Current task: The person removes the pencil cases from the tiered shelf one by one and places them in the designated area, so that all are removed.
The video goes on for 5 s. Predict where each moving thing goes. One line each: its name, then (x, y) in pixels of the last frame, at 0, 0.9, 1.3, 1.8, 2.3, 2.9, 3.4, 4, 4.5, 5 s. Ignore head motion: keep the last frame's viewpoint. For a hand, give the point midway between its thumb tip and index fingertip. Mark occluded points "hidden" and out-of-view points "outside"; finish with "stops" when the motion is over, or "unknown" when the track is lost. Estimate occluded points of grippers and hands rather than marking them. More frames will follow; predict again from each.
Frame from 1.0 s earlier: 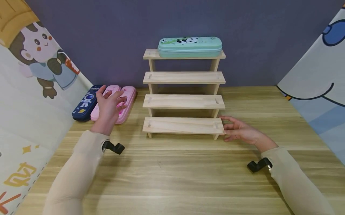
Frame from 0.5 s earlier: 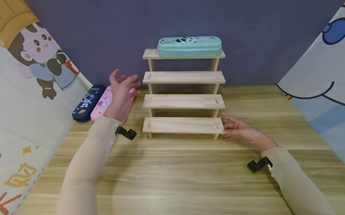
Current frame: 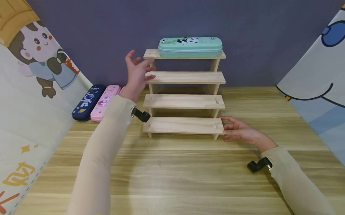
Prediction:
mint green panda pencil case: (190, 46) (190, 46) (193, 49) (195, 55) (190, 58) (169, 56) (148, 59) (133, 65) (121, 69) (122, 77)
left hand: (144, 52) (167, 42) (170, 45) (176, 60) (174, 66) (153, 69) (135, 74) (121, 81) (110, 87) (112, 92)

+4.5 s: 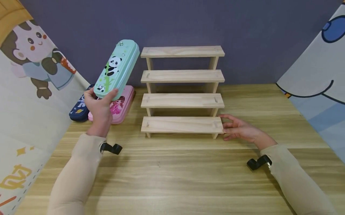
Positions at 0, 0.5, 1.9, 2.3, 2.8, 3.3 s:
mint green panda pencil case: (117, 69) (119, 77) (130, 103) (132, 104) (134, 105) (135, 105)
left hand: (107, 87) (108, 92) (123, 111) (127, 113) (128, 117) (128, 118)

